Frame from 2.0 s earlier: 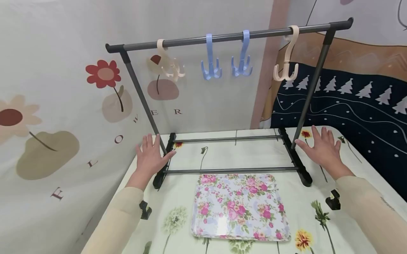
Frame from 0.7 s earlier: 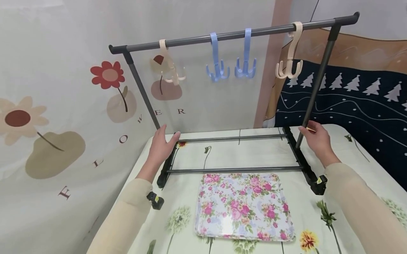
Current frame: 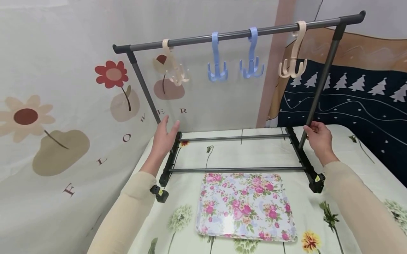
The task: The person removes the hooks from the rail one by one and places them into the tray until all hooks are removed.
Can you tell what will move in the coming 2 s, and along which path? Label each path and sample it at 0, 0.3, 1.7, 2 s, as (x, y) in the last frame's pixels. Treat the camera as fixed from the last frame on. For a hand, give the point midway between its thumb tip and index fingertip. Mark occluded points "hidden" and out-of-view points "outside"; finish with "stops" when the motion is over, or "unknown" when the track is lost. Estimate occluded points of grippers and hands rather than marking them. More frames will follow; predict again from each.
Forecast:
left hand: (166, 118) (165, 109) (162, 62) (165, 56)

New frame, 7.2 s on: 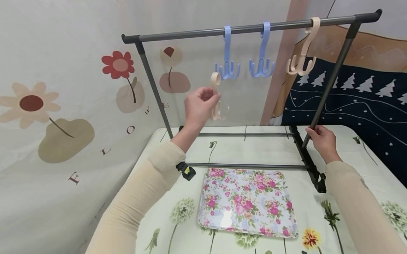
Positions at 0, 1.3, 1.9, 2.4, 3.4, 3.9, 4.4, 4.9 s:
beige plastic multi-prong hook: (216, 97) (253, 142) (263, 161) (265, 169) (266, 176) stops
left hand: (213, 94) (250, 138) (260, 157) (262, 165) (263, 174) (257, 170) (249, 149) (237, 125)

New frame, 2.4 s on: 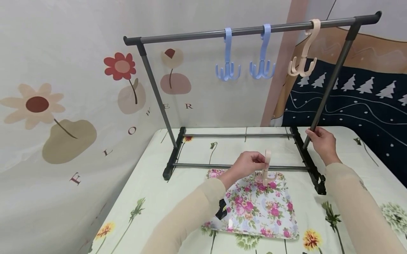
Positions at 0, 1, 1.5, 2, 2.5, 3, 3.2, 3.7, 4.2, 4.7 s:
left hand: (263, 166) (264, 175) (258, 171) (249, 149) (237, 126) (226, 103) (223, 95) (217, 66) (231, 49) (223, 49)

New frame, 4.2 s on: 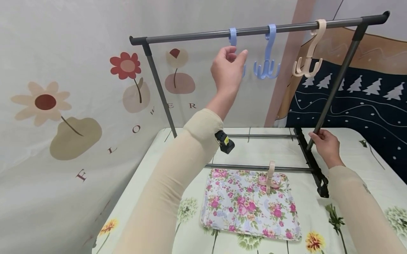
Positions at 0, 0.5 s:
left hand: (236, 49) (228, 49)

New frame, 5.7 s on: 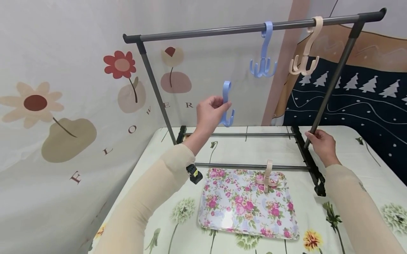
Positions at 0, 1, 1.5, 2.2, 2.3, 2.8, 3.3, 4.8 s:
blue plastic multi-prong hook: (226, 105) (228, 143) (230, 157) (230, 167) (230, 169) (231, 172) stops
left hand: (224, 103) (226, 141) (227, 154) (229, 166) (228, 167) (228, 170) (227, 170) (169, 117)

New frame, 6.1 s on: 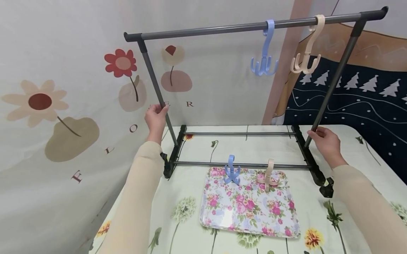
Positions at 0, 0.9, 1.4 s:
right hand: (309, 129) (325, 76) (316, 45)

